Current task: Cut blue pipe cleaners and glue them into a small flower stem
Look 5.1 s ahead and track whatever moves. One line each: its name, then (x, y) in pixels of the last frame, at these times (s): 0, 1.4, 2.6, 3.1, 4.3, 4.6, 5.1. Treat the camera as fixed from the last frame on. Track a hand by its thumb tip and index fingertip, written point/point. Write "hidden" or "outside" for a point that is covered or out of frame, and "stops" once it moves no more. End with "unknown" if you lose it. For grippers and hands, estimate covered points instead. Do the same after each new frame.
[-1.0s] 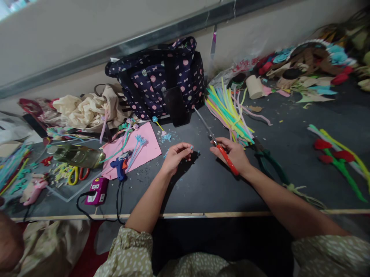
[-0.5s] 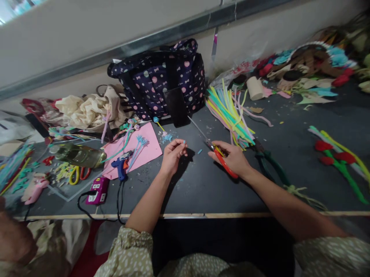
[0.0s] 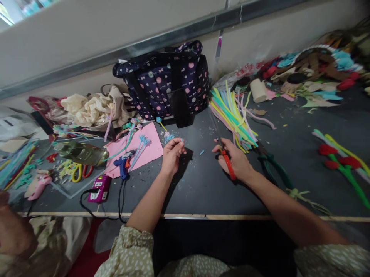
red and yellow handled scissors: (222, 148) (210, 156) stops
right hand: (220, 158)/(215, 143) (208, 162)/(208, 151) (210, 162)/(208, 152) (209, 161)/(209, 153) (207, 162)/(210, 153) (206, 163)/(210, 156) (205, 165)/(209, 157)

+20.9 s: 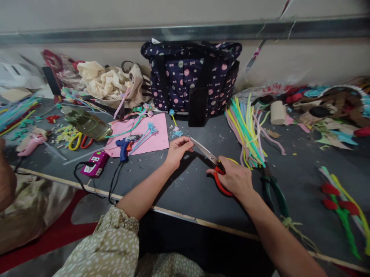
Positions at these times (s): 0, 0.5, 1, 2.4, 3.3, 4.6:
red and yellow handled scissors: (217, 163) (217, 163) (218, 163) (224, 156) (226, 156) (214, 164)
short blue pipe cleaner piece: (206, 158) (206, 158) (206, 158) (206, 158) hidden (191, 137)
left hand: (194, 142)/(192, 144) (194, 143)/(192, 145) (194, 143)/(192, 145) (172, 145)/(172, 147) (208, 159)/(207, 158) (193, 138)/(189, 142)
right hand: (210, 169)/(219, 162) (210, 170)/(219, 161) (211, 169)/(219, 161) (217, 164)/(219, 155) (220, 166)/(215, 152) (214, 171)/(212, 157)

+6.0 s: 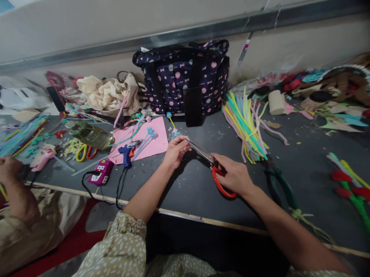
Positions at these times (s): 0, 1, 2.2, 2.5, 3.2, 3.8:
red and yellow handled scissors: (214, 162) (214, 162) (214, 163) (214, 163) (221, 158) (218, 159)
right hand: (217, 169)/(211, 156) (217, 168)/(212, 155) (217, 168)/(211, 155) (217, 168)/(211, 156) (222, 163)/(217, 151) (219, 166)/(215, 153)

